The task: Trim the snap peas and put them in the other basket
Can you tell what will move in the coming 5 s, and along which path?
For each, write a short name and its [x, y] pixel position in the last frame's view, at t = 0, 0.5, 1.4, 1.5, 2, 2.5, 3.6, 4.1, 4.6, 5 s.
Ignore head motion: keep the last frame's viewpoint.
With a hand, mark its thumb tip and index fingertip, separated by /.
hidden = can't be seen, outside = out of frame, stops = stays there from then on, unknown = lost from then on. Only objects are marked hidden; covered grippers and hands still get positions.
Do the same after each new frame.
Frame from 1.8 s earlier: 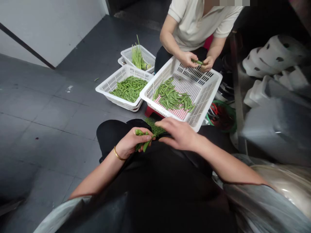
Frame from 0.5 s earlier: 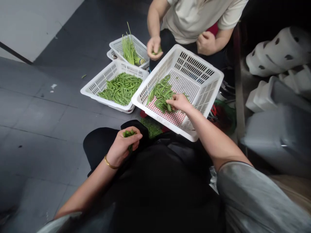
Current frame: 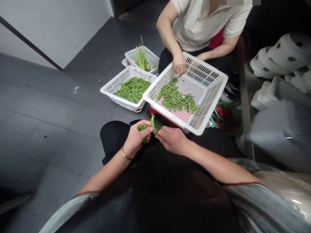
handful of snap peas: [143, 132] [141, 138] [136, 123] [139, 124] [148, 130] [144, 136] [137, 124] [136, 123] [137, 125] [148, 125]
snap pea pod: [153, 125] [155, 134] hidden hidden hidden hidden hidden hidden hidden hidden
snap pea pod: hidden hidden hidden hidden [162, 134] [160, 140] [154, 126] [143, 121] hidden hidden
left hand: [154, 127]/[151, 126] [150, 139]/[152, 138] [139, 117]/[141, 114] [144, 119]/[146, 117] [160, 127]/[161, 124] [157, 135]/[155, 135] [148, 125]/[148, 120] [143, 115]/[139, 119] [144, 118]/[147, 116] [159, 123]/[156, 123]
right hand: [157, 135]/[159, 137] [168, 126]/[168, 118] [174, 104]/[177, 105] [171, 103]/[174, 102] [164, 133]/[164, 134] [157, 131]/[159, 134] [160, 131]/[164, 133] [168, 131]/[166, 132] [178, 105]/[179, 104] [162, 129]/[164, 129]

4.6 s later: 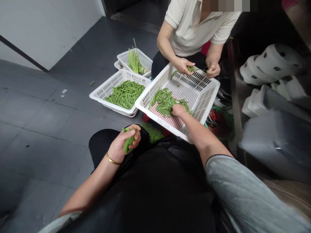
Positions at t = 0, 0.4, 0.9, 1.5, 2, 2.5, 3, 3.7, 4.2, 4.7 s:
handful of snap peas: [128, 140] [140, 139] [138, 148] [138, 152] [123, 132] hidden hidden hidden hidden hidden
snap pea pod: hidden [149, 137] [148, 143] hidden hidden hidden hidden hidden hidden hidden
snap pea pod: hidden hidden hidden hidden hidden hidden [167, 110] [149, 144] [140, 159] [139, 165]
left hand: [136, 132]/[139, 129] [152, 137]/[149, 136] [148, 139]/[148, 142] [151, 151]/[150, 151] [131, 127]/[132, 124] [116, 87]/[113, 85] [141, 129]/[143, 126] [150, 140]/[146, 141] [148, 151]/[152, 152] [154, 153]/[154, 162]
right hand: [173, 112]/[174, 110] [155, 144]/[157, 143] [151, 145]/[153, 149] [155, 149]/[157, 150] [164, 136]/[167, 144] [167, 112]/[169, 115] [164, 106]/[165, 107] [157, 150]/[158, 154] [173, 130]/[171, 127] [154, 151]/[159, 156]

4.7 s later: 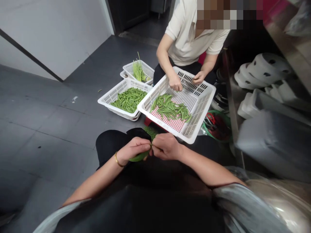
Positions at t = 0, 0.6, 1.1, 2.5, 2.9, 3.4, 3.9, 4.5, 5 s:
handful of snap peas: hidden hidden [145, 127] [134, 130] [128, 123] [141, 131] [136, 138] [137, 138] [127, 133]
snap pea pod: [139, 157] [130, 121] hidden hidden hidden hidden hidden hidden hidden
snap pea pod: hidden hidden hidden hidden hidden [150, 128] [148, 148] [146, 153] [142, 135]
left hand: [152, 146]/[152, 154] [140, 120]/[141, 123] [156, 127]/[157, 128] [142, 127]/[144, 131] [134, 121]/[136, 122] [151, 130]/[151, 128] [150, 140]/[152, 143] [151, 142]/[150, 144] [140, 129]/[139, 130]
right hand: [152, 146]/[157, 151] [166, 118]/[169, 117] [157, 137]/[160, 141] [157, 136]/[159, 141] [159, 115]/[164, 117] [153, 132]/[154, 135] [150, 135]/[152, 138] [148, 138]/[152, 142] [155, 138]/[155, 136]

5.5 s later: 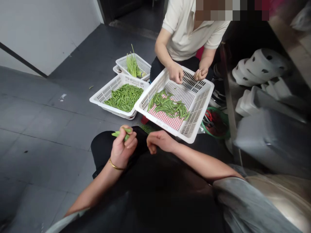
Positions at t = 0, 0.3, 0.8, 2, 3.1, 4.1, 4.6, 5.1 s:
handful of snap peas: [122, 134] [130, 131] [132, 127] [125, 135] [128, 131] [135, 137] [125, 134] [132, 141]
snap pea pod: hidden hidden [160, 113] [141, 135] hidden hidden hidden hidden
snap pea pod: hidden hidden hidden hidden hidden [147, 146] [141, 133] hidden
left hand: [126, 130]/[128, 129] [133, 128]/[135, 126] [147, 125]/[146, 125] [139, 131]/[135, 132] [135, 129]/[135, 128] [150, 141]/[153, 142] [139, 130]/[140, 130] [142, 143]/[142, 147]
right hand: [148, 142]/[149, 146] [168, 111]/[172, 113] [164, 122]/[167, 125] [151, 141]/[153, 142] [168, 111]/[169, 111] [150, 131]/[152, 134] [156, 138]/[158, 135] [162, 152]/[158, 146]

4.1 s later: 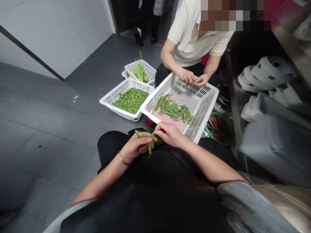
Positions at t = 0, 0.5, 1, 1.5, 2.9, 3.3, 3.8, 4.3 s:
handful of snap peas: [140, 135] [131, 133] [138, 138] [138, 129] [127, 135] [134, 153] [119, 126] [132, 131]
snap pea pod: [151, 144] [146, 133] hidden hidden hidden hidden hidden hidden
snap pea pod: hidden hidden hidden hidden [144, 136] [144, 147] hidden hidden
left hand: [154, 140]/[157, 141] [144, 130]/[145, 129] [147, 141]/[147, 144] [148, 127]/[147, 129] [140, 132]/[139, 135] [144, 149]/[144, 144] [123, 123]/[125, 125] [142, 128]/[140, 133]
right hand: [154, 131]/[156, 134] [160, 138]/[161, 135] [165, 152]/[161, 147] [172, 114]/[174, 115] [165, 138]/[164, 134] [153, 148]/[159, 150] [168, 132]/[168, 130] [177, 120]/[178, 120]

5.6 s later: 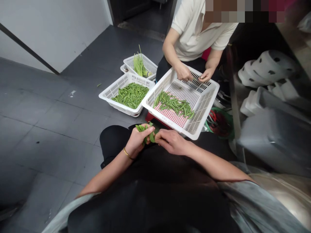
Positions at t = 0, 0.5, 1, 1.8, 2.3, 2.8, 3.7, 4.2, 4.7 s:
handful of snap peas: [142, 131] [144, 137] [146, 151] [130, 116] [146, 119] [140, 128] [149, 142] [136, 121] hidden
snap pea pod: [152, 134] [148, 142] hidden hidden hidden hidden hidden hidden hidden
snap pea pod: hidden hidden hidden hidden [166, 119] [152, 130] hidden hidden hidden
left hand: [155, 128]/[154, 130] [154, 135]/[156, 136] [157, 145]/[160, 142] [134, 110]/[134, 110] [156, 119]/[154, 119] [153, 126]/[151, 127] [156, 140]/[158, 137] [139, 117]/[140, 119] unknown
right hand: [156, 142]/[159, 144] [176, 123]/[174, 116] [160, 135]/[165, 144] [171, 114]/[173, 116] [166, 118]/[169, 121] [157, 138]/[159, 142] [158, 132]/[162, 139] [169, 103]/[172, 104] [173, 108]/[177, 110]

